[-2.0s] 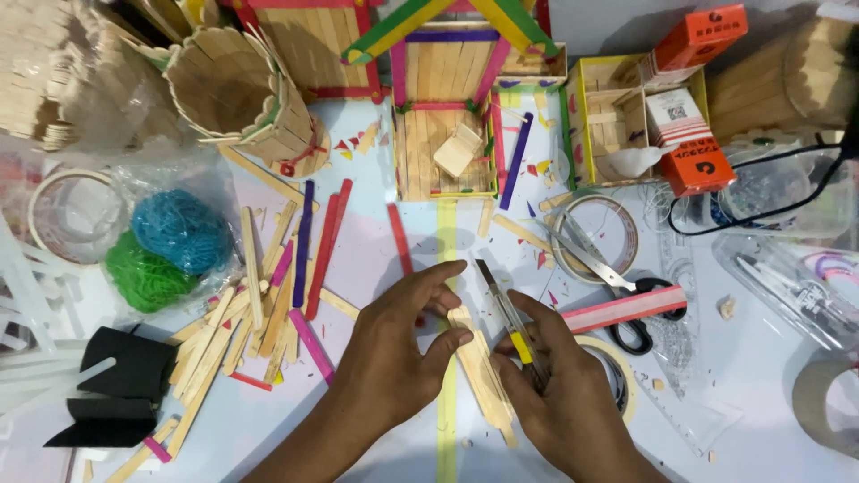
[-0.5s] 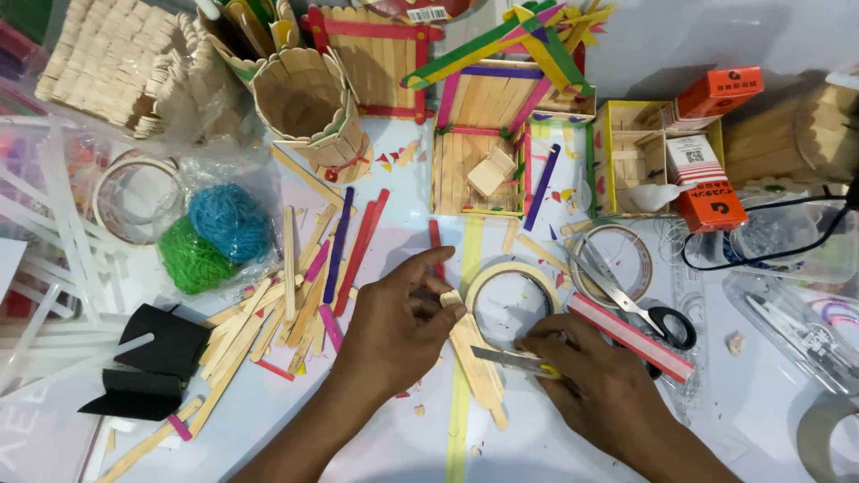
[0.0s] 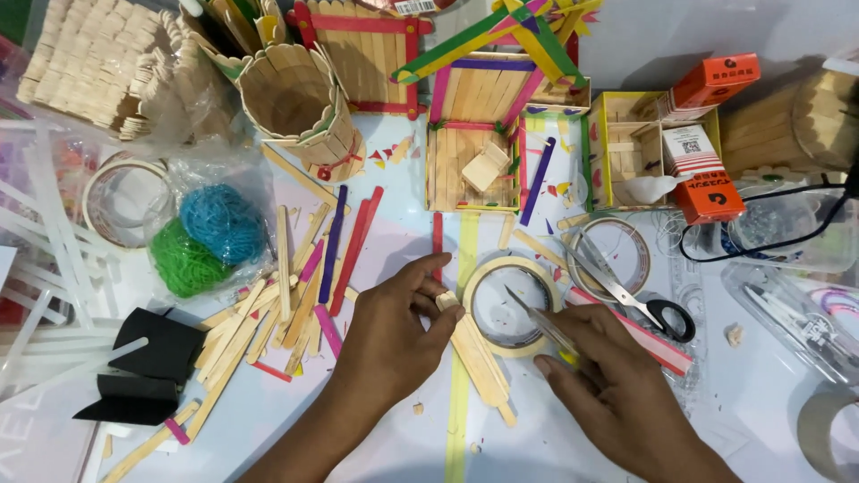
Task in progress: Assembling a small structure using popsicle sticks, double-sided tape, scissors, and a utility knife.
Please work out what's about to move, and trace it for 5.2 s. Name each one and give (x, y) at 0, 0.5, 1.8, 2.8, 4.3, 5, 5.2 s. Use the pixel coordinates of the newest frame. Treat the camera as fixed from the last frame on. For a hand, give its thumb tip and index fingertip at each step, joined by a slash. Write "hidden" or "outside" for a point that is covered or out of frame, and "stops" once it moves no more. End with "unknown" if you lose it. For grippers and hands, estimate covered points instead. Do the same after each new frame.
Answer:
utility knife with yellow slider: (560, 342) (519, 376) (502, 381) (508, 395) (514, 406) (516, 396) (509, 389)
left hand: (458, 310)/(450, 259) (458, 309)/(445, 253) (456, 310)/(444, 269) (457, 311)/(444, 273) stops
right hand: (543, 367)/(533, 314) (529, 410)/(522, 351) (517, 409)/(509, 360) (524, 424)/(515, 375) (536, 441)/(524, 393) (530, 420)/(522, 371) (523, 414)/(515, 363)

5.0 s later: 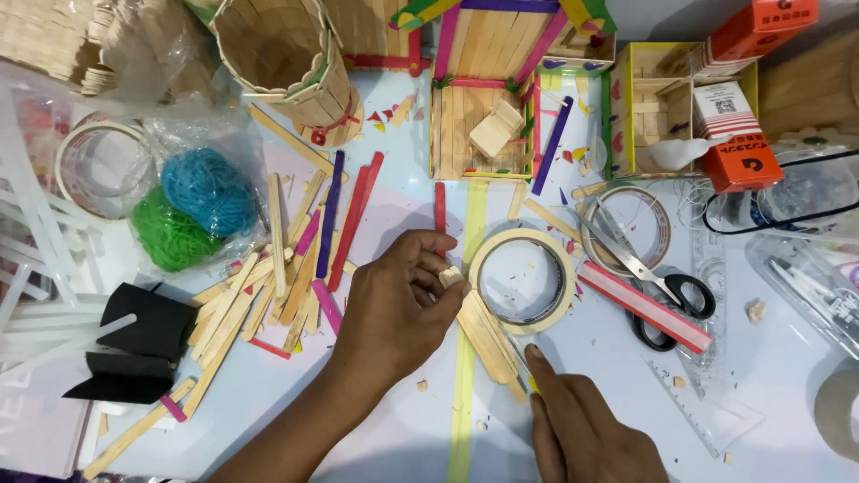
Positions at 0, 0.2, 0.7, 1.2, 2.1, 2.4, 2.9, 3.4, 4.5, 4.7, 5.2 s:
utility knife with yellow slider: (528, 376) (521, 368) (518, 369) (520, 376) (529, 391) (533, 392) (580, 326) (547, 302) (602, 349) (584, 321) (582, 284)
paddle-shaped popsicle stick piece: (483, 333) (482, 331) (482, 333) (482, 334) (482, 332) (482, 332) (496, 347) (503, 344) (484, 310) (497, 319) (515, 287)
left hand: (464, 288)/(453, 253) (465, 288)/(452, 253) (465, 289)/(452, 254) (466, 287)/(453, 254) (465, 288)/(452, 257) (464, 287)/(452, 257) (474, 299)/(466, 249) (508, 319)/(492, 247) (486, 292)/(468, 236) (496, 296)/(476, 239) (476, 289)/(468, 258)
right hand: (541, 400)/(535, 350) (534, 394)/(527, 342) (527, 395)/(522, 341) (532, 401)/(526, 348) (548, 419)/(537, 371) (548, 420)/(540, 370) (573, 352)/(567, 328) (515, 328)/(517, 336) (573, 371)/(580, 382) (547, 345)/(537, 325) (544, 310)/(545, 308)

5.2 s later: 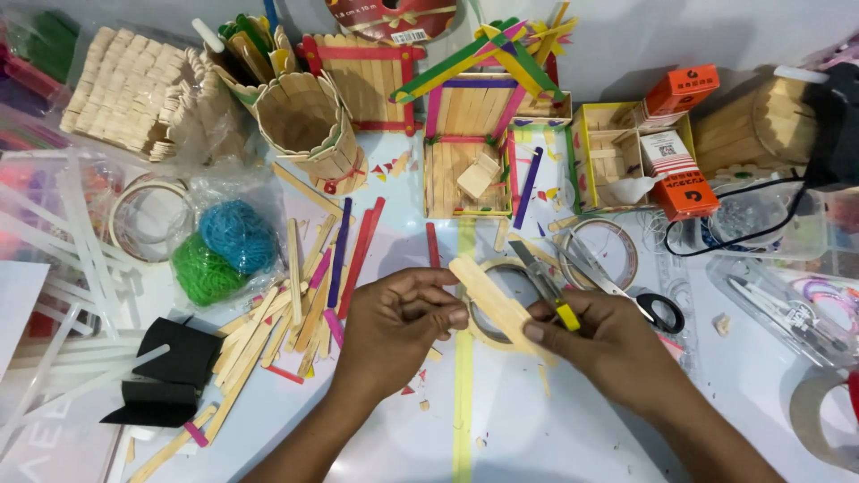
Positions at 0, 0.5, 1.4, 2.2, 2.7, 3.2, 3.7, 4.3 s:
utility knife with yellow slider: (558, 303) (534, 279) (501, 258) (550, 321) (518, 333) (495, 337) (507, 332) (540, 312)
paddle-shaped popsicle stick piece: (499, 307) (490, 316) (469, 312) (469, 310) (471, 310) (472, 309) (468, 303) (481, 279)
left hand: (464, 309)/(458, 283) (454, 296)/(455, 282) (450, 327)/(450, 333) (443, 320)/(451, 313) (446, 321)/(450, 314) (445, 321)/(449, 316) (445, 319)/(448, 320) (490, 318)/(472, 311)
right hand: (527, 328)/(529, 327) (527, 302)/(522, 310) (483, 279)/(499, 272) (581, 330)/(545, 310) (548, 343)/(507, 318) (536, 347)/(500, 324) (532, 342)/(510, 319) (502, 313)/(501, 315)

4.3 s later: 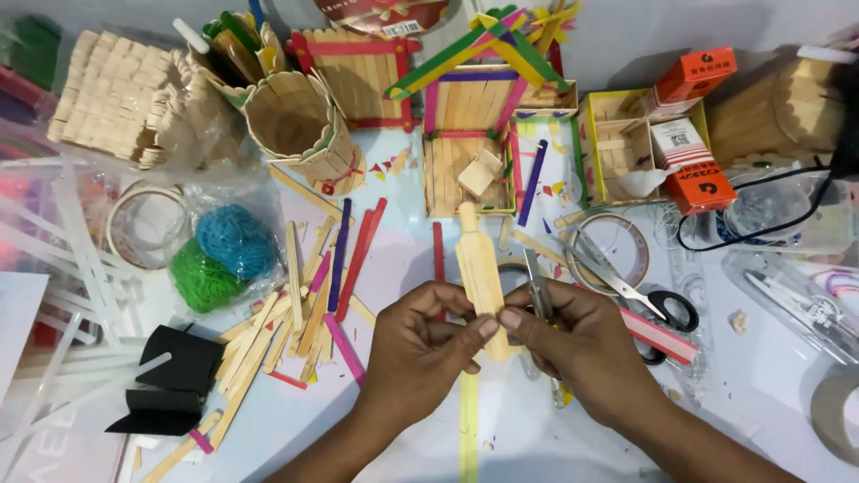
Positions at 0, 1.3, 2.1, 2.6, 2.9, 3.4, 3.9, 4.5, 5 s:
utility knife with yellow slider: (544, 315) (497, 365) (522, 335) (530, 342) (528, 339) (516, 322) (512, 317) (508, 315) (505, 312)
paddle-shaped popsicle stick piece: (482, 282) (468, 294) (464, 301) stops
left hand: (491, 322)/(473, 315) (459, 299)/(440, 295) (463, 305)/(463, 289) (464, 307)/(464, 289) stops
right hand: (503, 317)/(503, 318) (494, 349)/(483, 345) (519, 347)/(519, 324) (519, 348)/(514, 309) (519, 346)/(515, 309) (527, 347)/(521, 309) (531, 345)/(521, 307) (535, 338)/(521, 318) (531, 343)/(519, 320)

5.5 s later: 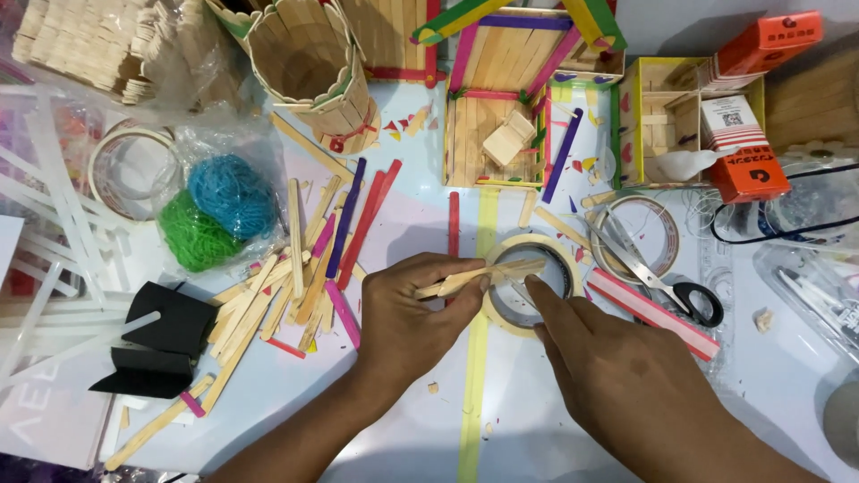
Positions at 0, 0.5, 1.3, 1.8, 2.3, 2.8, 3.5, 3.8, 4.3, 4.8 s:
utility knife with yellow slider: (528, 298) (526, 296) (540, 296) (570, 318) (553, 336) (550, 342) (561, 357) (554, 371) (537, 374) (537, 375)
paddle-shaped popsicle stick piece: (482, 278) (483, 279) (483, 278) (479, 302) (473, 303) (479, 307) stops
left hand: (484, 282)/(484, 263) (485, 285)/(487, 266) (488, 279)/(487, 265) (479, 302)/(461, 226) (467, 293)/(457, 216) (476, 294)/(463, 225) (484, 292)/(467, 224) stops
right hand: (549, 337)/(536, 285) (550, 340)/(532, 284) (554, 335)/(543, 278) (543, 327)/(531, 318) (524, 342)/(533, 357) (530, 354)/(549, 360) (558, 376)/(549, 327) (552, 404)/(553, 335) (537, 405)/(537, 342) (539, 404)/(538, 341)

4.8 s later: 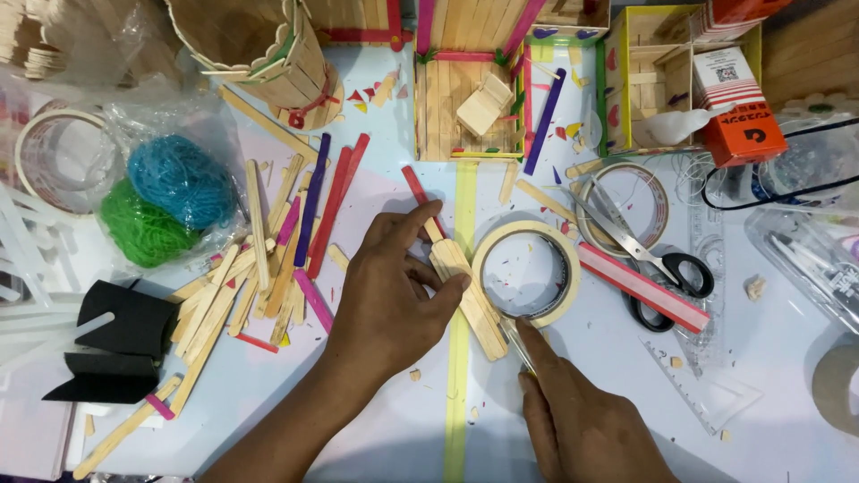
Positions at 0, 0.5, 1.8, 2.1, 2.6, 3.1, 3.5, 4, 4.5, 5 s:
utility knife with yellow slider: (523, 358) (521, 358) (515, 358) (516, 360) (518, 364) (522, 369) (524, 371) (526, 374) (527, 377) (536, 381)
right hand: (526, 388)/(523, 324) (523, 387)/(521, 323) (522, 392)/(518, 333) (526, 396)/(520, 335) (526, 404)/(524, 341) (532, 411)/(527, 346) (537, 415)/(530, 351) (541, 415)/(531, 357) (543, 416)/(533, 359) (552, 424)/(545, 366)

